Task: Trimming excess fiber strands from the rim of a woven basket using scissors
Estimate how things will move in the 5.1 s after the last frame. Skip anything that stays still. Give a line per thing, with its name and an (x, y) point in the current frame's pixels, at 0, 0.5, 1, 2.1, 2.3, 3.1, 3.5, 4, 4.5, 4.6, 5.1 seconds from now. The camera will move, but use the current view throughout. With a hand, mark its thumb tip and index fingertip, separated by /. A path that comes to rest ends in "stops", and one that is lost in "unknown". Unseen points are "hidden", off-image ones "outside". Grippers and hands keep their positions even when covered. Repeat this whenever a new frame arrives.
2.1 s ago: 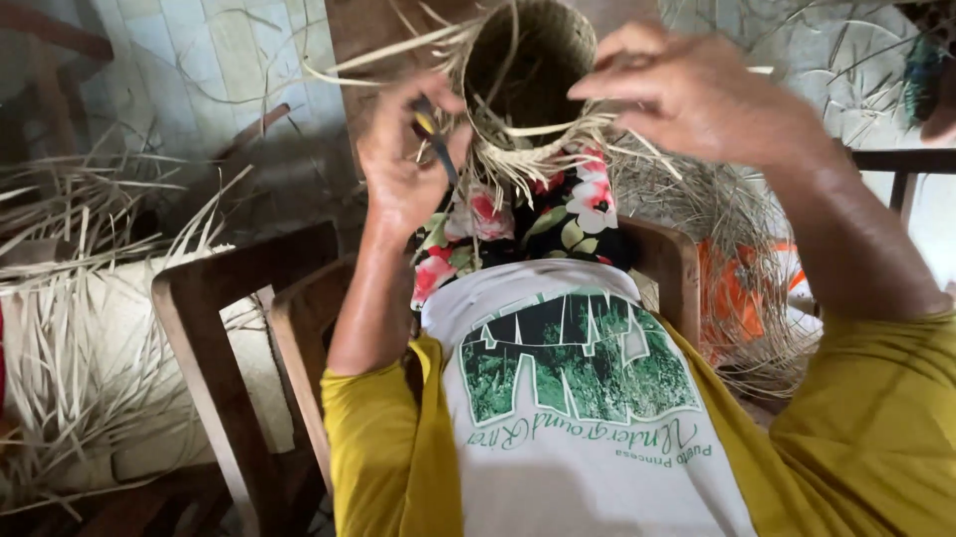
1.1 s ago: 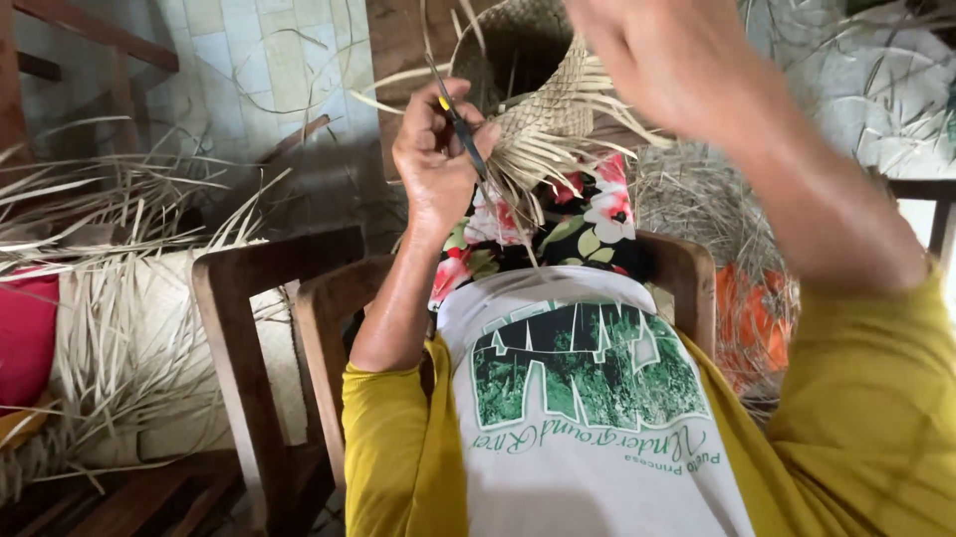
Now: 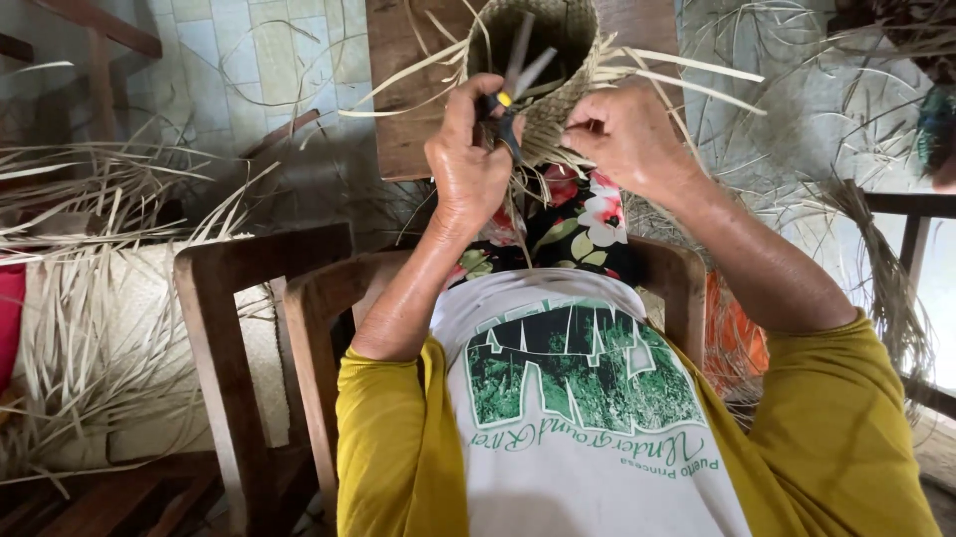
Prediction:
round woven basket: (538, 72) (528, 70) (514, 83) (499, 58) (500, 56) (498, 57) (507, 62) (530, 91) (536, 105) (533, 107) (553, 111)
black and yellow scissors: (503, 98) (508, 94) (464, 64) (509, 189) (509, 180) (514, 172) (516, 189) (448, 67) (453, 64) (454, 64) (463, 63)
left hand: (520, 120)/(497, 82) (511, 116)/(492, 79) (496, 106)/(464, 70) (489, 239)/(531, 233) (493, 227)/(531, 222) (504, 216)/(537, 212) (512, 238)/(524, 235) (482, 107)/(447, 70) (476, 107)/(454, 68) (480, 104)/(454, 64) (497, 96)/(466, 64)
right hand: (566, 136)/(570, 137) (567, 127)/(569, 139) (547, 108)/(556, 122) (557, 110)/(561, 114) (559, 110)/(560, 114) (559, 115)/(552, 116) (568, 113)/(559, 112) (583, 165)/(584, 165) (583, 9)/outside (580, 63)/(578, 67) (555, 92)/(566, 116)

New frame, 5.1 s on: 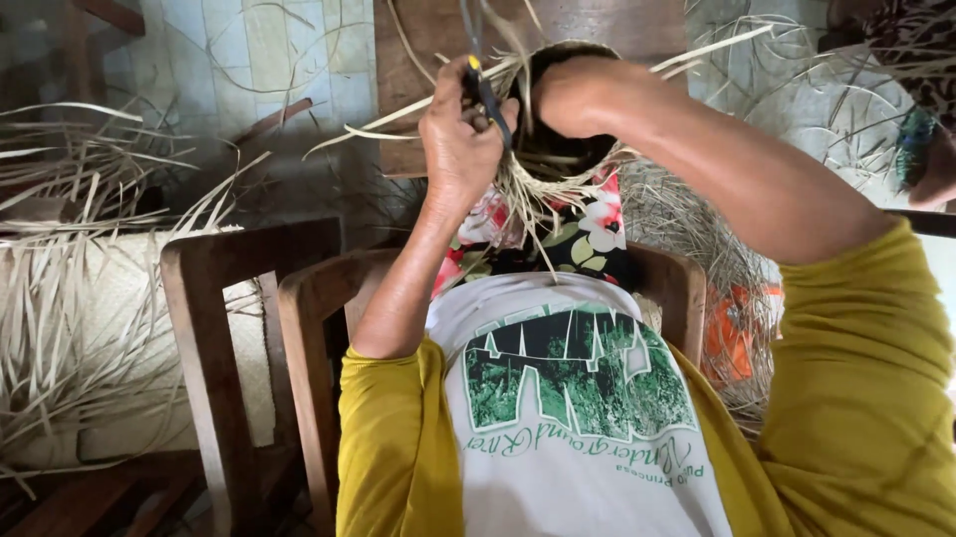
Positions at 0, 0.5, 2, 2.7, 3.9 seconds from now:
round woven basket: (565, 119) (566, 124) (537, 77) (537, 79) (514, 56)
black and yellow scissors: (475, 66) (468, 78) (489, 72) (477, 60) (516, 166)
left hand: (508, 101)/(478, 66) (514, 111)/(487, 74) (513, 106)/(485, 70) (504, 111)/(466, 50) (509, 207)/(531, 203)
right hand: (568, 100)/(578, 125) (526, 126)/(539, 133) (573, 124)/(567, 129) (570, 118)/(574, 122) (575, 102)/(582, 103)

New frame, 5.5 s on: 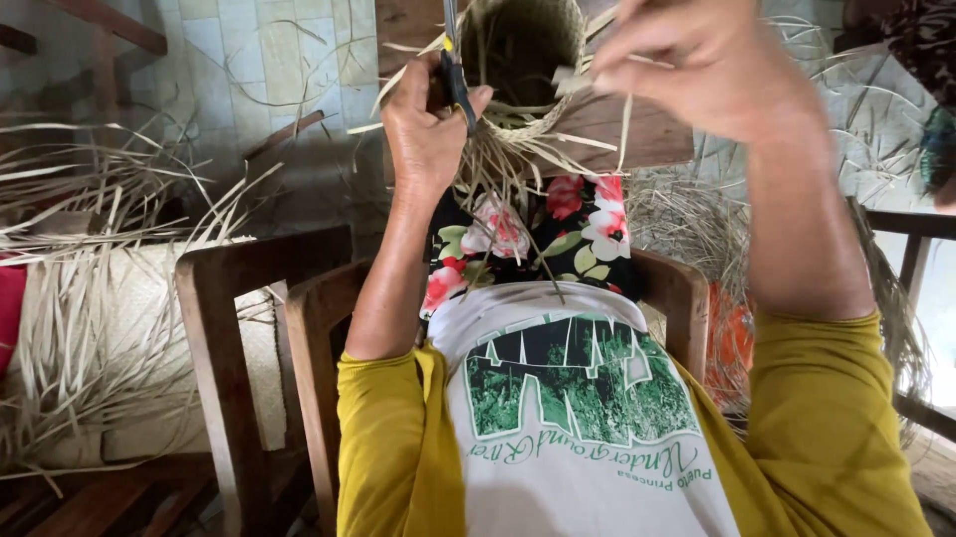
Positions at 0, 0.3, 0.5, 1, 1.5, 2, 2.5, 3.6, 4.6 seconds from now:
round woven basket: (520, 66) (520, 64) (521, 72) (532, 66) (529, 73) (542, 73) (528, 70) (538, 80) (530, 67)
black and yellow scissors: (450, 48) (449, 47) (450, 45) (452, 51) (451, 57) (461, 51) (519, 119) (549, 93) (501, 203)
left hand: (487, 90)/(454, 69) (484, 92)/(456, 68) (484, 91)/(454, 65) (484, 94)/(456, 66) (484, 96)/(455, 72) (494, 92)/(464, 67) (504, 133)/(503, 89) (510, 140)/(519, 81) (501, 258)/(525, 231)
right hand: (597, 73)/(590, 72) (665, 44)/(669, 7) (556, 36)/(556, 67) (547, 84)/(557, 107) (610, 52)/(622, 66) (474, 38)/(467, 68) (623, 16)/(643, 39) (572, 151)/(571, 151) (584, 117)/(585, 118)

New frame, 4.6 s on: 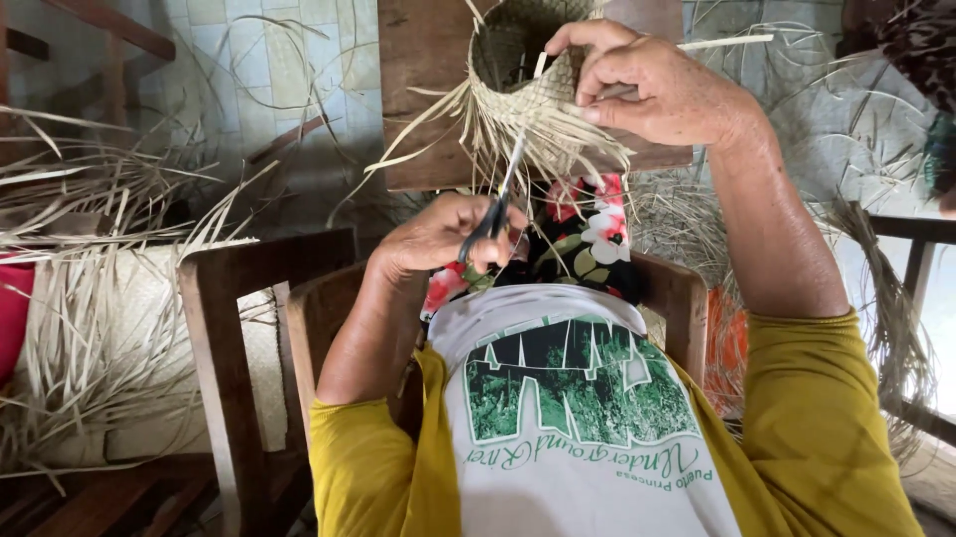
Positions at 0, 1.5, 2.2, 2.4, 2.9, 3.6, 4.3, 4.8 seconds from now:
round woven basket: (530, 63) (521, 73) (532, 91) (543, 97) (544, 105) (551, 101) (541, 85) (543, 90)
black and yellow scissors: (502, 197) (525, 175) (403, 101) (431, 79) (475, 73) (520, 146) (473, 98) (513, 105)
left hand: (501, 251)/(526, 226) (518, 218)/(546, 209) (467, 135)/(454, 120) (488, 112)/(445, 76) (501, 118)/(480, 79) (532, 166)/(517, 120) (512, 133)/(477, 93) (526, 129)/(499, 96)
right hand: (584, 112)/(585, 112) (566, 120)/(568, 127) (585, 151)/(584, 156) (585, 158)/(587, 169) (575, 40)/(570, 55) (622, 81)/(631, 112) (567, 141)/(563, 141) (569, 153)/(571, 158)

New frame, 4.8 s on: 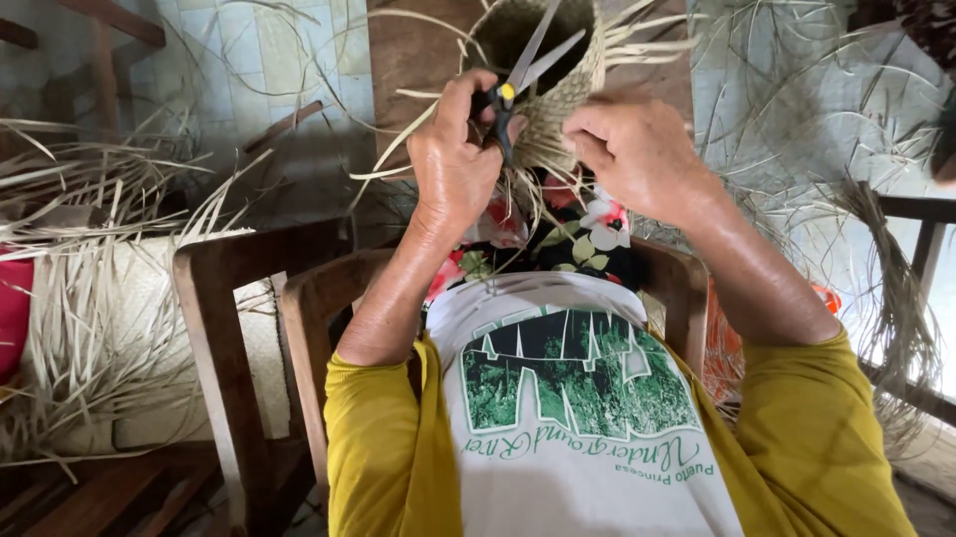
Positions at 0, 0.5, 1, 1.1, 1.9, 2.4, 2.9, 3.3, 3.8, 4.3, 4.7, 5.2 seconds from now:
round woven basket: (538, 75) (522, 73) (517, 62) (519, 61) (507, 64) (512, 68) (516, 66) (517, 68) (530, 64) (526, 60) (521, 66) (527, 72)
black and yellow scissors: (506, 91) (444, 110) (517, 200) (519, 195) (519, 171) (516, 177) (425, 64) (443, 54) (447, 52) (425, 85) (494, 92) (509, 83)
left hand: (521, 116)/(490, 82) (498, 166)/(480, 142) (510, 254)/(532, 237) (513, 247)/(536, 233) (519, 218)/(538, 206) (514, 227)/(525, 219) (483, 107)/(439, 80) (490, 99)/(447, 64) (490, 93)/(449, 62) (478, 103)/(438, 63) (504, 119)/(489, 75) (510, 116)/(492, 75)
right hand: (565, 140)/(568, 145) (574, 110)/(575, 111) (573, 108)/(580, 111) (572, 109)/(578, 112) (564, 113)/(568, 120) (568, 118)/(571, 116) (580, 150)/(578, 153) (596, 0)/(604, 36) (526, 85)/(528, 99) (616, 80)/(622, 95) (563, 152)/(555, 141) (571, 132)/(568, 131)

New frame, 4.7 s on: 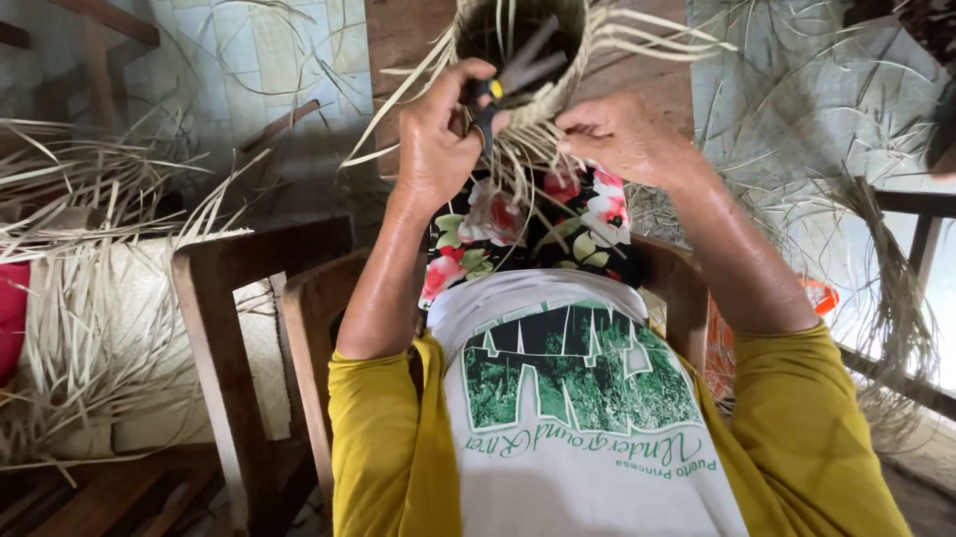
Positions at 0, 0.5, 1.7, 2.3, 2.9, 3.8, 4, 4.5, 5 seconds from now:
round woven basket: (523, 63) (529, 69) (529, 44) (508, 58) stops
black and yellow scissors: (496, 88) (511, 79) (447, 63) (505, 187) (511, 181) (512, 168) (505, 177) (431, 60) (434, 59)
left hand: (506, 116)/(492, 71) (512, 113)/(495, 71) (497, 109)/(469, 70) (495, 243)/(529, 221) (498, 231)/(524, 222) (508, 219)/(522, 210) (501, 229)/(513, 219) (483, 99)/(436, 70) (483, 98)/(434, 54)
right hand: (565, 148)/(557, 138) (573, 128)/(570, 128) (576, 101)/(582, 105) (566, 100)/(572, 102) (559, 112)/(562, 111) (557, 120)/(561, 121) (567, 124)/(566, 116) (581, 142)/(576, 140) outside/(523, 26)

